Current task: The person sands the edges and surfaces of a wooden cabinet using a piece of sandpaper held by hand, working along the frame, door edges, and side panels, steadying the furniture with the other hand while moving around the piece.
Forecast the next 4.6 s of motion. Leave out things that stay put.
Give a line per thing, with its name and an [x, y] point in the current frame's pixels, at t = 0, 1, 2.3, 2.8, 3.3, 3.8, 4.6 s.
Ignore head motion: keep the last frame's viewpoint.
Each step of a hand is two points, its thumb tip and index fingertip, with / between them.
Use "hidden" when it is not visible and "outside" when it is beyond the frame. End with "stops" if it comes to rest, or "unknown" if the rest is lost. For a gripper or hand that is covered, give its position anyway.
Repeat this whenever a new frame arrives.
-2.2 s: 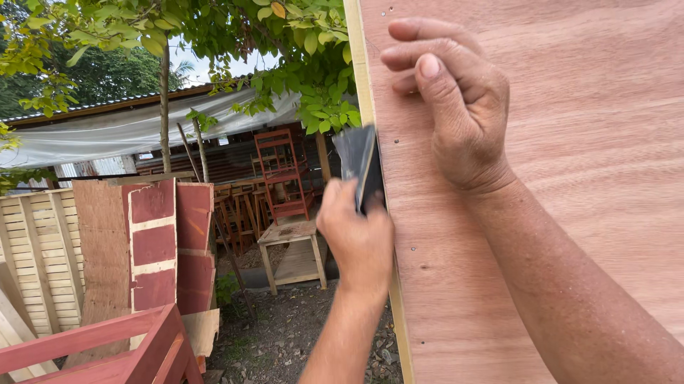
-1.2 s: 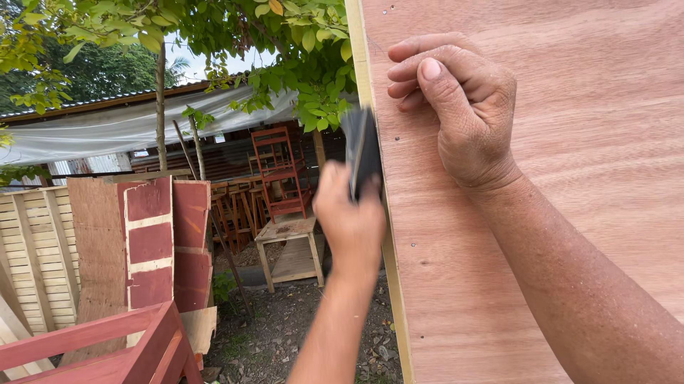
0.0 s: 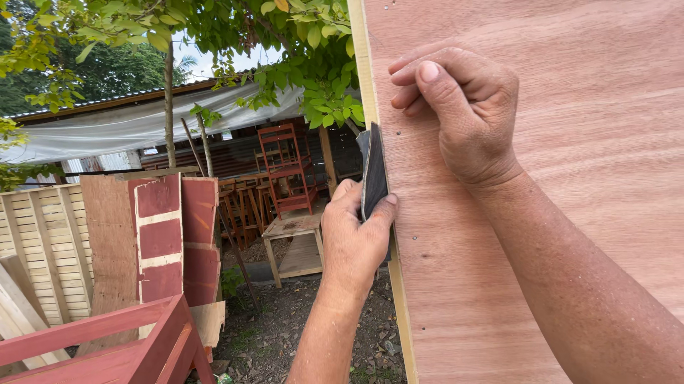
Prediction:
dark gray folded sandpaper: [373, 171] [346, 149] [362, 169] [417, 177] [349, 53] [297, 18] [372, 185]
left hand: [391, 193]/[386, 184] [383, 126]/[360, 85] [396, 166]/[367, 121] [399, 208]/[379, 159] [373, 71]/[353, 28] outside [390, 217]/[370, 162]
right hand: [427, 63]/[402, 78] [473, 46]/[422, 68] [523, 45]/[454, 38] [488, 45]/[440, 47] [501, 44]/[434, 47] [505, 49]/[429, 58] [494, 40]/outside

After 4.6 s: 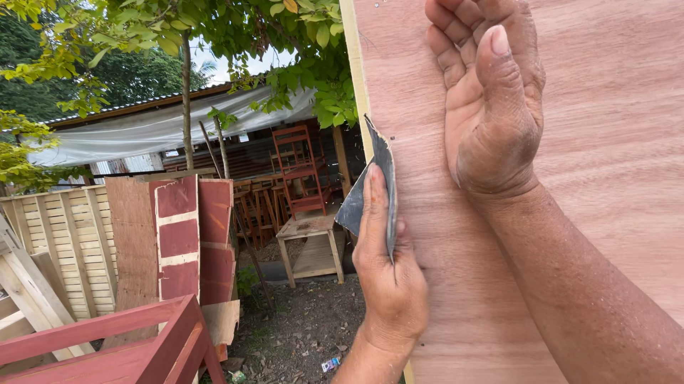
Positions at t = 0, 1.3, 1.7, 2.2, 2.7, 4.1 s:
dark gray folded sandpaper: [376, 190] [397, 231] [360, 0] [380, 125] [339, 7] [353, 204]
left hand: [395, 222]/[375, 166] [412, 261]/[388, 203] [371, 21]/outside [385, 150]/[374, 111] [355, 13]/[375, 13] [367, 230]/[353, 190]
right hand: [500, 37]/outside [506, 57]/[434, 65] [499, 68]/[429, 85] [500, 70]/[427, 94] [510, 69]/[429, 86] [454, 141]/[407, 120]

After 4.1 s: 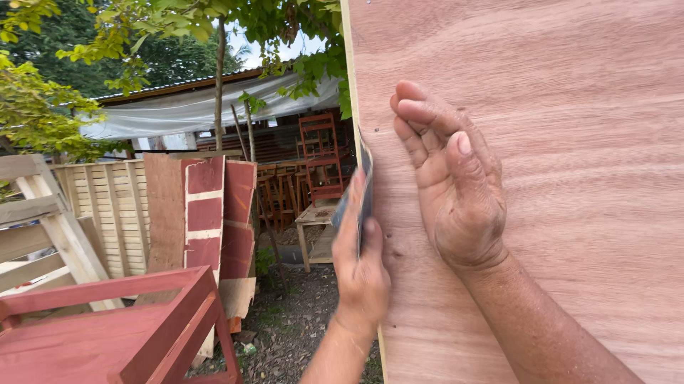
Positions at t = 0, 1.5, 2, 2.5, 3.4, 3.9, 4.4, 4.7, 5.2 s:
dark gray folded sandpaper: [362, 192] outside outside outside [371, 98] [347, 195] [355, 264] [351, 206] [361, 197]
left hand: [373, 219]/[363, 179] outside outside outside [380, 132]/[354, 79] [363, 220]/[368, 208] [369, 286]/[373, 266] [363, 243]/[359, 218] [375, 249]/[360, 210]
right hand: [460, 135]/[416, 111] outside outside outside [620, 81]/[583, 49] [514, 109]/[493, 88] [431, 145]/[416, 99] [404, 179]/[389, 136] [407, 180]/[389, 143]

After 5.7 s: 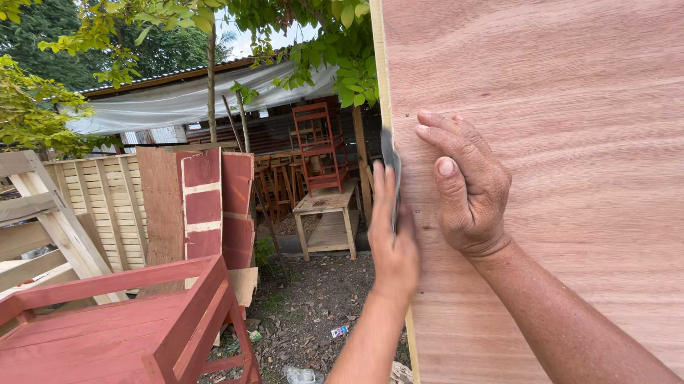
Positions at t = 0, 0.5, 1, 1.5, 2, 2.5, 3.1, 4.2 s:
dark gray folded sandpaper: [392, 174] [384, 134] outside [400, 291] [386, 264] [383, 253] outside [387, 277]
left hand: [403, 215]/[391, 181] [397, 175]/[386, 142] outside [404, 293]/[394, 263] [392, 275]/[385, 252] [397, 268]/[395, 257] outside [402, 311]/[406, 291]
right hand: [442, 154]/[421, 130] [446, 158]/[421, 133] [447, 159]/[422, 136] [442, 155]/[420, 139] [440, 156]/[418, 141] [436, 156]/[414, 146] [445, 159]/[422, 148] [455, 213]/[430, 202]

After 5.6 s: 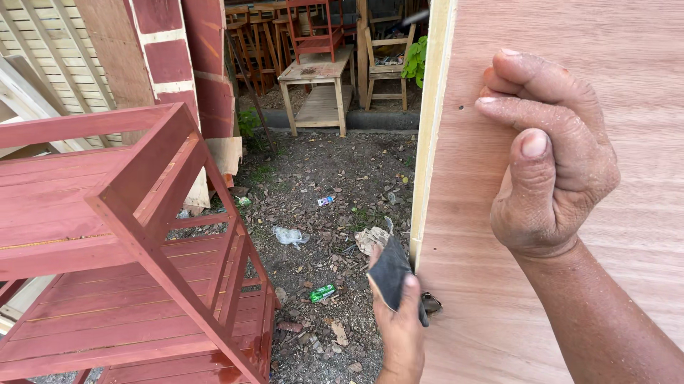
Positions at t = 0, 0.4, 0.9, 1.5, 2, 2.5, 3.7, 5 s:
dark gray folded sandpaper: [394, 277] [434, 199] [429, 192] [425, 257] [440, 218] [461, 111] outside [405, 240]
left hand: [410, 278]/[382, 255] [440, 233]/[424, 181] [434, 230]/[419, 182] [424, 273]/[409, 225] [443, 227]/[427, 181] [460, 125]/[455, 38] outside [411, 256]/[411, 218]
right hand: [529, 133]/[485, 112] [581, 103]/[518, 83] [611, 73]/[545, 59] [603, 73]/[532, 53] outside outside outside [513, 248]/[476, 207]

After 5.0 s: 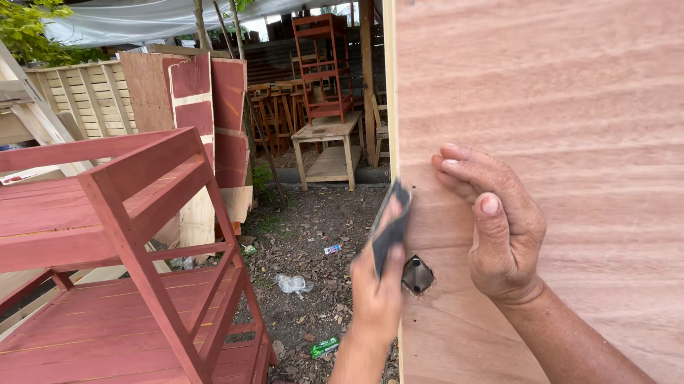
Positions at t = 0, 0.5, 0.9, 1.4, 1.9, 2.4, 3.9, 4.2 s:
dark gray folded sandpaper: [391, 227] [391, 279] [385, 244] [392, 292] [400, 313] [408, 341] outside [404, 316]
left hand: [397, 241]/[397, 207] [398, 289]/[396, 257] [390, 274]/[397, 250] [396, 315]/[398, 286] [412, 336]/[401, 304] [415, 364]/[406, 328] outside/[406, 355] [408, 344]/[405, 315]
right hand: [487, 192]/[451, 166] [483, 255]/[453, 220] [501, 306]/[476, 270] [481, 311]/[459, 278] [458, 328]/[439, 295] [460, 327]/[444, 294] [457, 335]/[441, 303] [455, 335]/[440, 303]

